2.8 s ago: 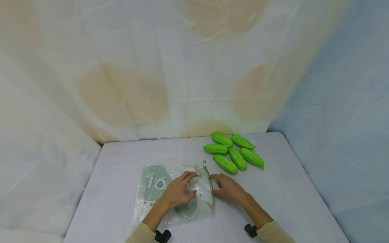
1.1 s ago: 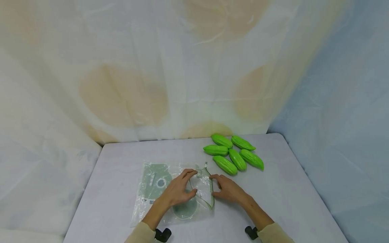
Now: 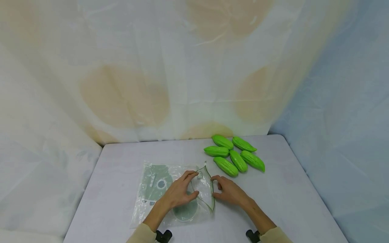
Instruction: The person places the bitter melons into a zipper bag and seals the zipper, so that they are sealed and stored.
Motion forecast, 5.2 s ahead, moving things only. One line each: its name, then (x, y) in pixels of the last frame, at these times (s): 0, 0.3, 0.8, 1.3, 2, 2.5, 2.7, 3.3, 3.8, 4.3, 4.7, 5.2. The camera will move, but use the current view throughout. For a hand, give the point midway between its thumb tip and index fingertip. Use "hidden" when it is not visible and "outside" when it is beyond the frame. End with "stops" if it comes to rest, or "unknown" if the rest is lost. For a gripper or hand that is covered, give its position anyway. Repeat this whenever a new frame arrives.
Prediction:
right hand: (212, 187) (213, 185) (224, 173) (241, 165) (252, 161) (258, 158) stops

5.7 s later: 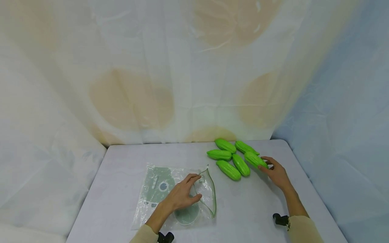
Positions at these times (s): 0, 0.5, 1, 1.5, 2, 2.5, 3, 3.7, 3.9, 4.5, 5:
green bitter melon: (257, 161) (254, 160) (250, 161) (246, 162) (242, 164) (238, 167) (234, 170) (224, 178) (221, 179) (216, 183) (214, 184)
right hand: (260, 161) (258, 161) (255, 162) (250, 164) (246, 166) (242, 168) (238, 171) (227, 179) (225, 180) (220, 183) (218, 184)

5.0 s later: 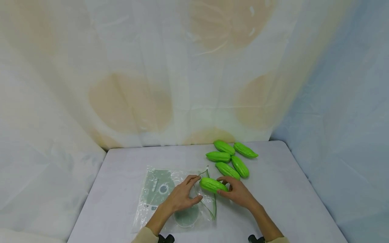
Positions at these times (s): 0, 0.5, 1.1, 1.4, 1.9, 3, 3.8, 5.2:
green bitter melon: (214, 186) (212, 187) (210, 191) (209, 192) (209, 192) (208, 192) stops
right hand: (217, 185) (216, 187) (214, 191) (213, 191) (212, 192) (212, 189) stops

